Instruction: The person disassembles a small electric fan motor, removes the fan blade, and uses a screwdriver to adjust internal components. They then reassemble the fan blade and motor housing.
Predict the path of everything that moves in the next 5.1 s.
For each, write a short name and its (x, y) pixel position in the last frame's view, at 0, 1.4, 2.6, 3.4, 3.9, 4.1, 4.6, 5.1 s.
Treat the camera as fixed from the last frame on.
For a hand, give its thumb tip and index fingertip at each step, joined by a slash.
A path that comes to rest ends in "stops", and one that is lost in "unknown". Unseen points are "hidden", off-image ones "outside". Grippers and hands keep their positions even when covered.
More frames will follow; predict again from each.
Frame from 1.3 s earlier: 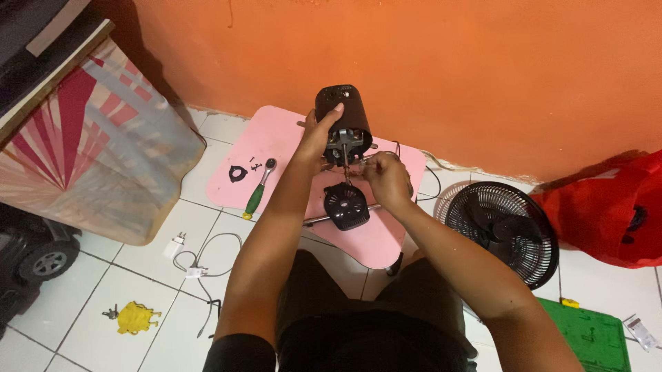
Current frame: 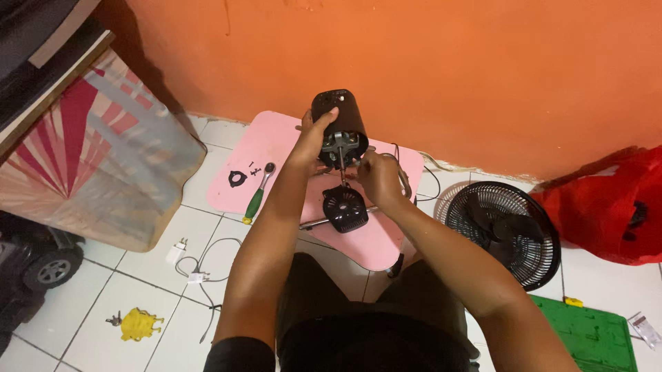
left hand: (335, 107)/(317, 106) (332, 108)/(314, 110) (333, 132)/(313, 101) (314, 152)/(314, 114) (334, 101)/(299, 89) (350, 115)/(306, 95) (348, 117)/(318, 93) (347, 116)/(327, 94)
right hand: (363, 167)/(364, 167) (347, 180)/(353, 174) (364, 149)/(364, 137) (366, 149)/(362, 133) (362, 146)/(364, 129) (358, 148)/(364, 123) (343, 138)/(360, 113) (344, 139)/(359, 107)

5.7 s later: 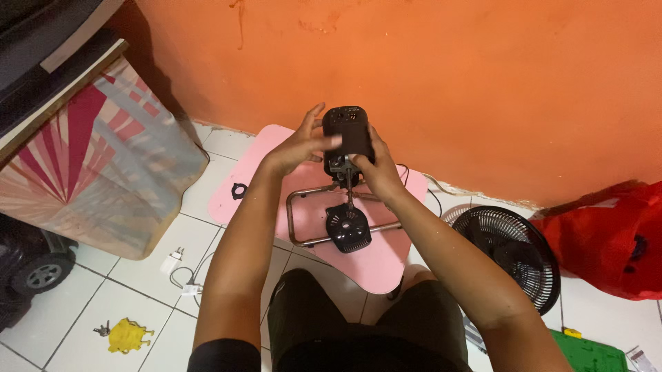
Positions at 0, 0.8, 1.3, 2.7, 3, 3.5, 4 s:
left hand: (338, 140)/(318, 104) (338, 121)/(331, 116) (337, 127)/(332, 120) (320, 170)/(314, 131) (322, 167)/(316, 128) (329, 145)/(309, 105) (331, 161)/(333, 106)
right hand: (353, 156)/(371, 124) (365, 169)/(368, 122) (369, 168)/(365, 124) (370, 164)/(370, 124) (374, 165)/(372, 127) (354, 161)/(370, 123) (362, 152)/(365, 117)

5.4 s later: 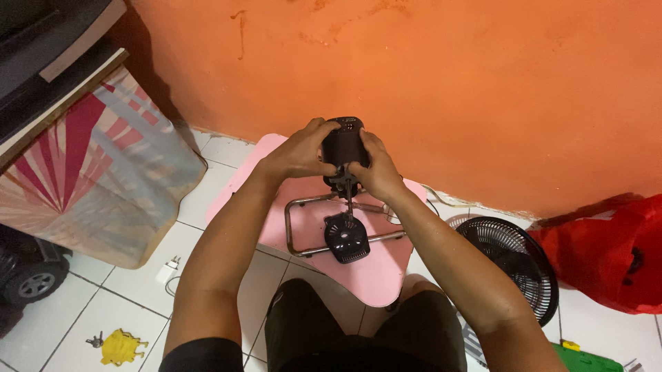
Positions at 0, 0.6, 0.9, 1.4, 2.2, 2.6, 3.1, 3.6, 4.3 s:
left hand: (332, 173)/(337, 128) (326, 133)/(315, 125) (342, 136)/(332, 123) (337, 137)/(331, 121) (348, 140)/(326, 119) (342, 137)/(329, 123) (347, 146)/(332, 128) (338, 174)/(334, 106) (338, 168)/(343, 121)
right hand: (351, 166)/(363, 130) (368, 141)/(368, 139) (363, 138)/(352, 143) (360, 139)/(351, 143) (343, 171)/(372, 130) (343, 166)/(367, 133) (347, 175)/(370, 144) (344, 177)/(360, 180) (351, 186)/(357, 191)

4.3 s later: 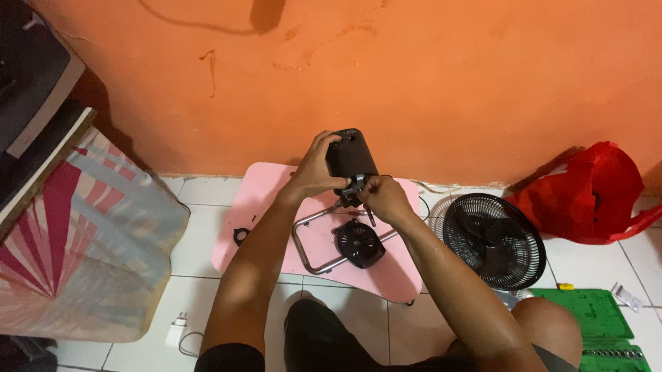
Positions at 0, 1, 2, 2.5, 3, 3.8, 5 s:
black plastic motor housing cover: (351, 154) (350, 152) (353, 153) (349, 158) (351, 157) (342, 132) (309, 209)
left hand: (346, 182)/(339, 137) (341, 179)/(336, 137) (341, 182)/(338, 141) (342, 148)/(320, 122) (329, 127)/(341, 143) (327, 101)/(322, 115) (299, 179)/(304, 185)
right hand: (361, 195)/(367, 199) (360, 197)/(367, 198) (359, 197)/(364, 195) (359, 197)/(365, 195) (358, 192)/(363, 192) (360, 192)/(364, 200) (364, 189)/(360, 173)

